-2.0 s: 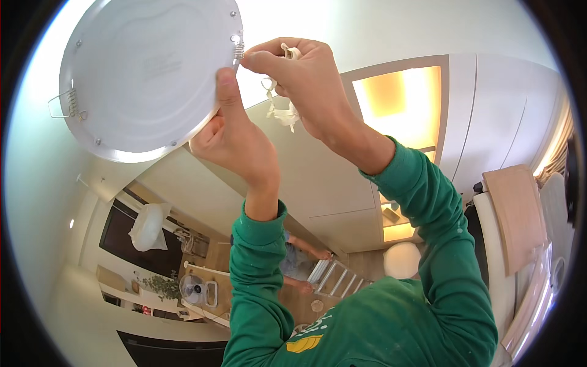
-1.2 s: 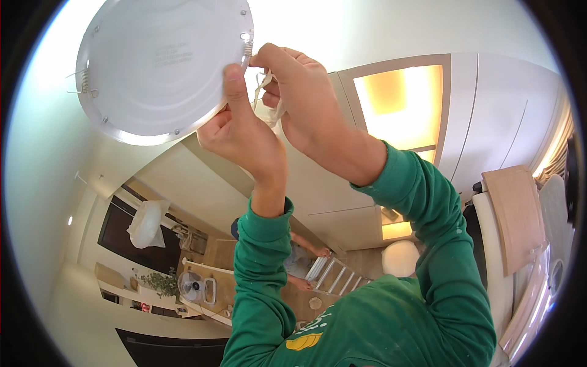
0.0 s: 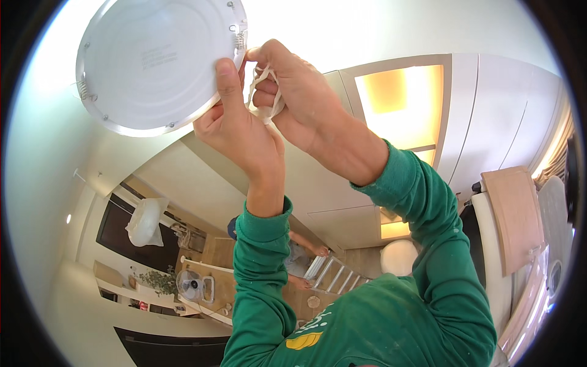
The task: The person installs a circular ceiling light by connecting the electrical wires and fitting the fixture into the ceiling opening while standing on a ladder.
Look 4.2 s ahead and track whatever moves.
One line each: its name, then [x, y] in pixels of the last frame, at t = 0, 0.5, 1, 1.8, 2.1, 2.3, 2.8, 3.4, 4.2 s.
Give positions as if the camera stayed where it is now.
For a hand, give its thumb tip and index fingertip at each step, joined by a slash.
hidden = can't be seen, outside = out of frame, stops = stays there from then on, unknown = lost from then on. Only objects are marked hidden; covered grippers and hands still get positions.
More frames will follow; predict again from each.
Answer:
round white LED ceiling light: [161, 53] [160, 55] [166, 54] [164, 55] [177, 48] [176, 47] [169, 53] stops
crumpled wad of masking tape: [266, 92] [272, 92] [267, 91] [299, 73] [300, 82] [299, 92] [288, 89] [299, 87] [297, 88]
left hand: [221, 65]/[239, 65] [221, 61]/[244, 74] [229, 62]/[254, 70] [217, 60]/[235, 58] [207, 71]/[245, 66] [208, 72]/[246, 79] [228, 74]/[238, 84] [238, 69]/[247, 85] [233, 73]/[243, 81]
right hand: [255, 56]/[255, 65] [257, 46]/[256, 54] [260, 46]/[264, 61] [263, 64]/[266, 61] [265, 59]/[267, 60] [267, 56]/[262, 67] [256, 54]/[255, 63] [271, 51]/[268, 64] [280, 43]/[277, 56]

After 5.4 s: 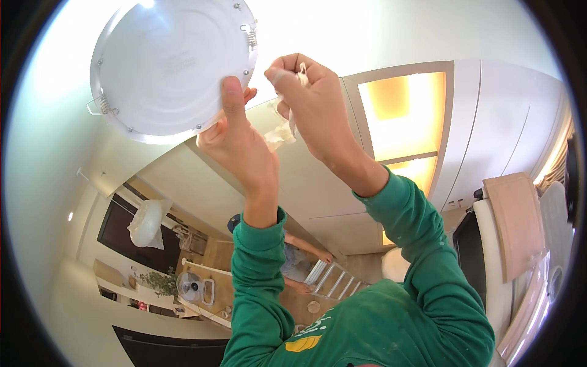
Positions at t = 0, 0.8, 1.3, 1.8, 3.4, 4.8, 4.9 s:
round white LED ceiling light: [173, 64] [179, 58] [222, 31] [241, 24] [284, 24] hidden hidden
crumpled wad of masking tape: [288, 115] [318, 164] [314, 91] [314, 89] [365, 89] hidden hidden
left hand: [229, 77]/[237, 79] [224, 77]/[238, 78] [254, 77]/[271, 79] [273, 97]/[279, 100] [194, 112]/[219, 98] unknown
right hand: [272, 71]/[275, 81] [287, 150]/[288, 143] [276, 54]/[294, 72] [291, 50]/[294, 58] [345, 56]/[347, 61] unknown

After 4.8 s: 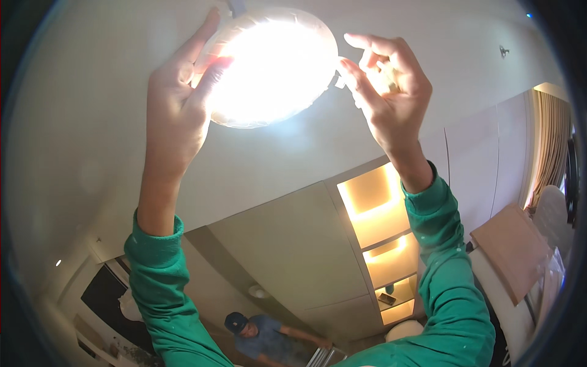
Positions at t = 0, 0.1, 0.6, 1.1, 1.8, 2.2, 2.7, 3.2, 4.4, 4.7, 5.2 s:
round white LED ceiling light: [268, 67] [268, 66] [264, 66] [258, 63] [264, 69] [257, 70] [253, 75] [254, 73] [250, 79] [252, 76] [244, 81]
crumpled wad of masking tape: [382, 75] [370, 57] [343, 46] [339, 34] [335, 27] [333, 24] [323, 34] [319, 22] [324, 29] [325, 31] [337, 52]
left hand: [222, 58]/[216, 21] [229, 53]/[217, 19] [232, 42]/[219, 10] [223, 33]/[226, 5] [236, 29]/[240, 7] [213, 45]/[219, 18] [225, 42]/[234, 17] [228, 50]/[226, 19] [227, 54]/[234, 17] [219, 55]/[230, 18] [210, 51]/[220, 13]
right hand: [344, 65]/[350, 47] [335, 47]/[337, 23] [309, 31]/[303, 9] [303, 21]/[294, 2] [291, 2]/outside [293, 17]/[296, 7] [296, 32]/[279, 16] outside/[308, 3] [286, 18]/[280, 6] [288, 6]/outside [285, 49]/[305, 32]

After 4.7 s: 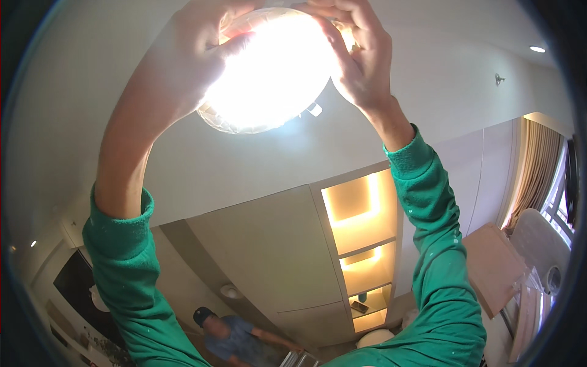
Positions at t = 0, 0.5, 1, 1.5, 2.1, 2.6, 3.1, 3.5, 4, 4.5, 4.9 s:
crumpled wad of masking tape: [347, 39] [354, 60] [349, 49] [347, 84] [388, 59] [332, 53] [362, 34] [337, 49] [351, 29] [348, 48] [334, 37]
left hand: [239, 41]/[255, 8] [232, 36]/[247, 1] [220, 43]/[230, 5] [255, 40]/[254, 7] [227, 52]/[234, 14] [237, 49]/[244, 6] [230, 45]/[235, 2] [238, 41]/outside [234, 47]/outside [230, 53]/[233, 11] [230, 53]/[236, 13]
right hand: [316, 8]/outside [304, 49]/[327, 35] [320, 30]/[322, 31] [366, 47]/[346, 34] [343, 34]/[351, 23] [314, 31]/[312, 25] [318, 27]/[320, 15] [314, 29]/[313, 26] [312, 17]/[311, 15] [317, 37]/[316, 24] [304, 36]/[314, 33]

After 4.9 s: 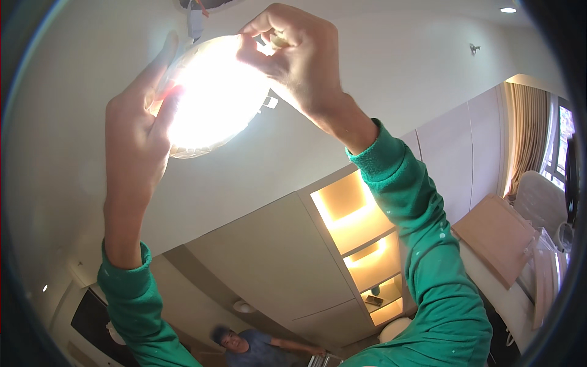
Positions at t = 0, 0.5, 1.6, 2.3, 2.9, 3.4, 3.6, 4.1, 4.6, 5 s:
round white LED ceiling light: [215, 96] [196, 97] [176, 101] [181, 97] [188, 101] [233, 99] [236, 95] [243, 101] [253, 108] [235, 100]
crumpled wad of masking tape: [276, 42] [281, 77] [292, 107] [304, 182] [329, 154] [291, 118] [292, 126] [301, 141] [298, 203] [283, 227]
left hand: [175, 85]/[175, 42] [153, 88]/[147, 55] [130, 97]/[124, 69] [134, 95]/[130, 70] [151, 97]/[139, 63] [202, 114]/[193, 50] [212, 117]/[209, 57] [224, 123]/[225, 70] [232, 122]/[239, 77] [226, 117]/[214, 64]
right hand: [246, 49]/[253, 43] [280, 26]/[275, 32] [265, 91]/[268, 88] [298, 191]/[290, 192] [304, 149]/[318, 151] [271, 46]/[264, 84] [262, 68]/[260, 93] [260, 132]/[265, 129] [257, 187]/[258, 176] [246, 231]/[260, 207]

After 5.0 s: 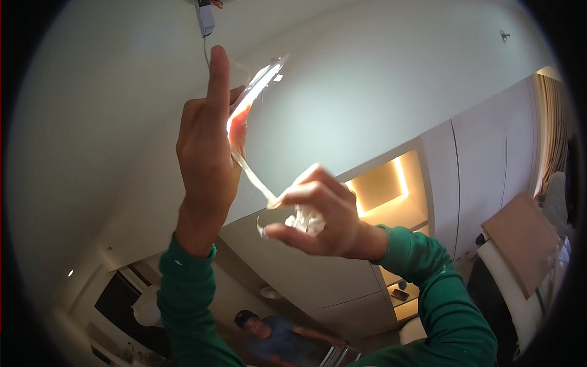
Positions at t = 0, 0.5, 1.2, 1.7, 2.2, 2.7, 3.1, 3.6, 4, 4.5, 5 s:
round white LED ceiling light: [255, 90] [242, 115] [248, 99] [224, 97] [214, 102] [222, 102] [233, 95] [233, 101] [241, 98] [234, 102] [226, 110]
crumpled wad of masking tape: [306, 220] [296, 108] [259, 134] [266, 196] [306, 209] [262, 179] [262, 163] [253, 175] [262, 168] [294, 176] [276, 171]
left hand: [249, 107]/[228, 55] [244, 122]/[173, 50] [207, 113]/[192, 20] [178, 119]/[152, 50] [171, 127]/[135, 71] [191, 127]/[148, 79] [199, 129]/[153, 83] [212, 134]/[154, 91] [219, 132]/[173, 92] [205, 133]/[160, 93] [209, 129]/[142, 70]
right hand: [268, 223]/[283, 199] [243, 108]/[280, 100] [226, 129]/[254, 131] [250, 191]/[259, 193] [274, 203]/[290, 197] [232, 174]/[251, 163] [226, 158]/[249, 155] [228, 163]/[242, 163] [242, 162]/[251, 157] [267, 166]/[284, 165] [261, 162]/[264, 167]

